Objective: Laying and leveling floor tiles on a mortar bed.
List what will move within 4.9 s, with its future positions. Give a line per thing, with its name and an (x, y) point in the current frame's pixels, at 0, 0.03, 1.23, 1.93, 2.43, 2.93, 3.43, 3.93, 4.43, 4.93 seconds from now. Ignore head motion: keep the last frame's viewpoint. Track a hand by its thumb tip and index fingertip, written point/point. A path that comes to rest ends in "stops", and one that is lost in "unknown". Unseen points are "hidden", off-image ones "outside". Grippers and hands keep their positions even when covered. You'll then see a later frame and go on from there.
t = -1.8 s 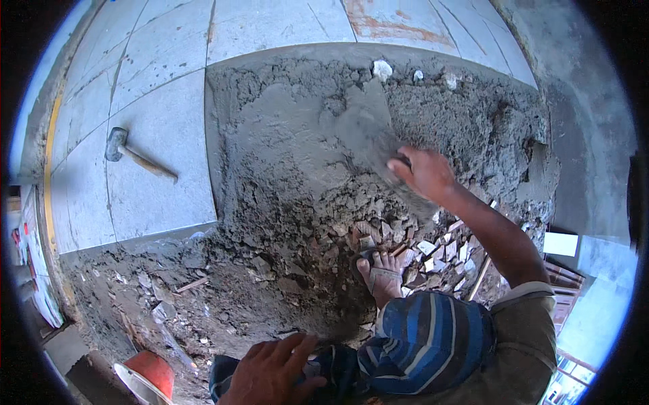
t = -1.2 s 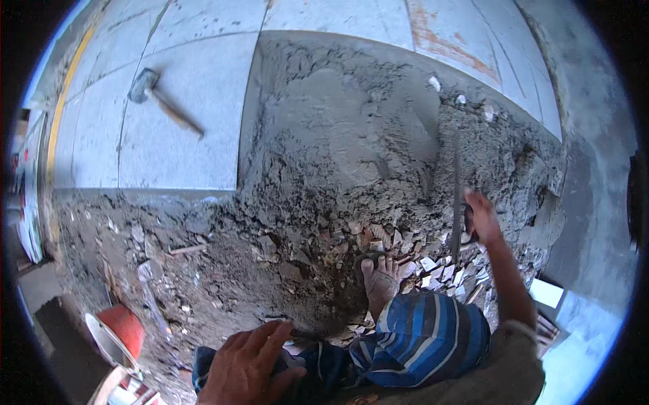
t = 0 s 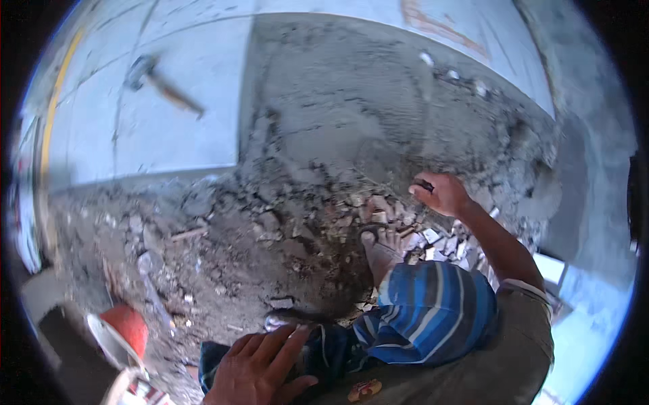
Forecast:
rectangular mortar trowel: (404, 180) (411, 182) (448, 154) (465, 97) (477, 111) (487, 127) (428, 111) (473, 125) (490, 136) (472, 154)
left hand: (307, 381)/(306, 330) (306, 379)/(306, 327) (341, 227)/(352, 181) (172, 325)/(152, 280) (296, 278)/(285, 228) (272, 267)/(254, 225) (300, 308)/(273, 263) (302, 308)/(277, 260) (294, 291)/(271, 242) (302, 265)/(285, 215)
right hand: (414, 183)/(420, 173) (425, 187)/(429, 179) (452, 168)/(465, 158) (462, 98)/(468, 96) (478, 120)/(480, 119) (486, 139)/(490, 140) (427, 92)/(429, 100) (469, 118)/(473, 115) (488, 141)/(492, 138) (474, 170)/(477, 169)

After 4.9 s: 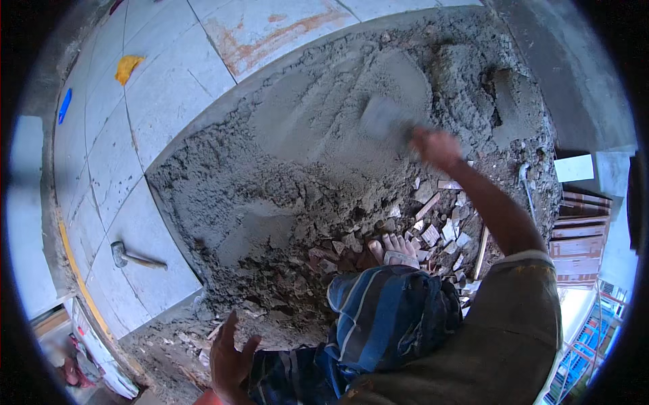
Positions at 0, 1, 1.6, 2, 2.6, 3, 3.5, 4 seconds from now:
rectangular mortar trowel: (401, 128) (379, 139) (319, 126) (346, 187) (317, 177) (426, 98) (491, 153) (412, 69)
left hand: (258, 342)/(233, 315) (260, 343)/(233, 314) (279, 384)/(237, 359) (288, 356)/(251, 321) (267, 366)/(238, 336) (257, 346)/(231, 320) (253, 310)/(236, 290) (281, 296)/(264, 279)
right hand: (411, 144)/(418, 138) (392, 156)/(395, 144) (314, 118)/(325, 115) (352, 191)/(352, 176) (331, 194)/(331, 182) (420, 102)/(427, 97) (485, 147)/(486, 148) (409, 69)/(413, 70)

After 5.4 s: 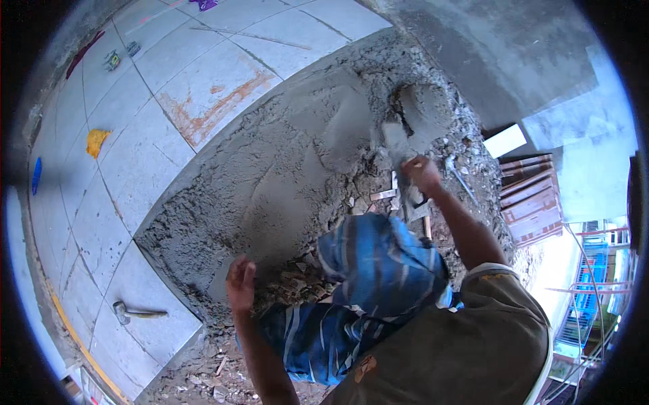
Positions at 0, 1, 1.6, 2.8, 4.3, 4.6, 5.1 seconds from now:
rectangular mortar trowel: (404, 170) (388, 86) (364, 91) (460, 131) (423, 137) (399, 143) (344, 158)
left hand: (255, 269)/(246, 260) (275, 255)/(258, 241) (308, 250)/(290, 235) (284, 238)/(275, 215) (285, 294)/(274, 295) (286, 280)/(274, 279) (303, 323)/(291, 320)
right hand: (405, 167)/(405, 169) (385, 76)/(387, 87) (366, 83)/(369, 90) (466, 137)/(464, 145) (417, 134)/(417, 130) (381, 128)/(379, 126) (338, 158)/(343, 159)

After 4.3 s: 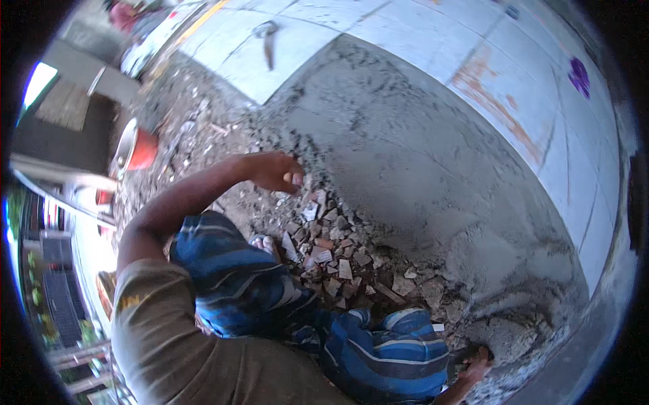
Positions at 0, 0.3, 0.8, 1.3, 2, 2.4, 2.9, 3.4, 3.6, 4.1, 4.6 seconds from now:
rectangular mortar trowel: (477, 356) (474, 328) (462, 263) (440, 99) (336, 126) (361, 80) (375, 89) (368, 118) (328, 110) (385, 76) (388, 79)
left hand: (299, 192)/(299, 181) (316, 193)/(318, 182) (263, 212)/(267, 200) (250, 201)/(253, 190) (252, 158)/(253, 155) (244, 144)/(245, 141) (236, 169)/(237, 164) (238, 175)/(239, 170) (247, 176)/(249, 173) (221, 144)/(206, 143) (227, 149)/(210, 147)
right hand: (481, 349)/(484, 348) (491, 305)/(491, 304) (462, 256)/(460, 263) (425, 128)/(437, 120) (342, 138)/(357, 127) (356, 79)/(375, 79) (371, 88)/(390, 87) (365, 94)/(379, 113) (327, 113)/(350, 115) (380, 80)/(400, 83) (383, 85)/(404, 87)

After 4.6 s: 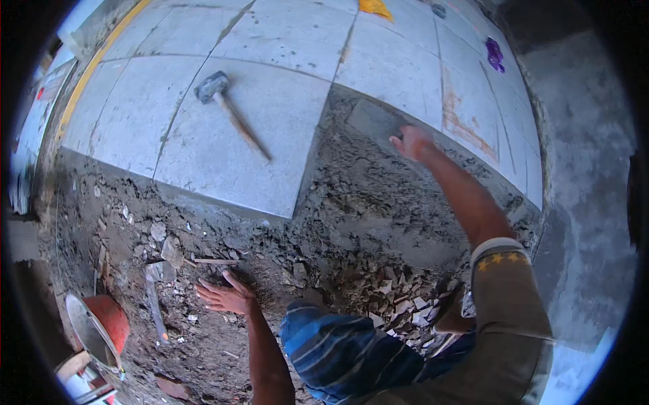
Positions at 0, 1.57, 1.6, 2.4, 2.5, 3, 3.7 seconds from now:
rectangular mortar trowel: (387, 132) (369, 145) (368, 139) (390, 178) (386, 165) (354, 129) (327, 237)
right hand: (390, 141)/(404, 137) (374, 158)/(380, 148) (374, 153)/(380, 143) (384, 171)/(396, 167) (387, 162)/(397, 163) (342, 110)/(351, 124) (315, 233)/(325, 226)

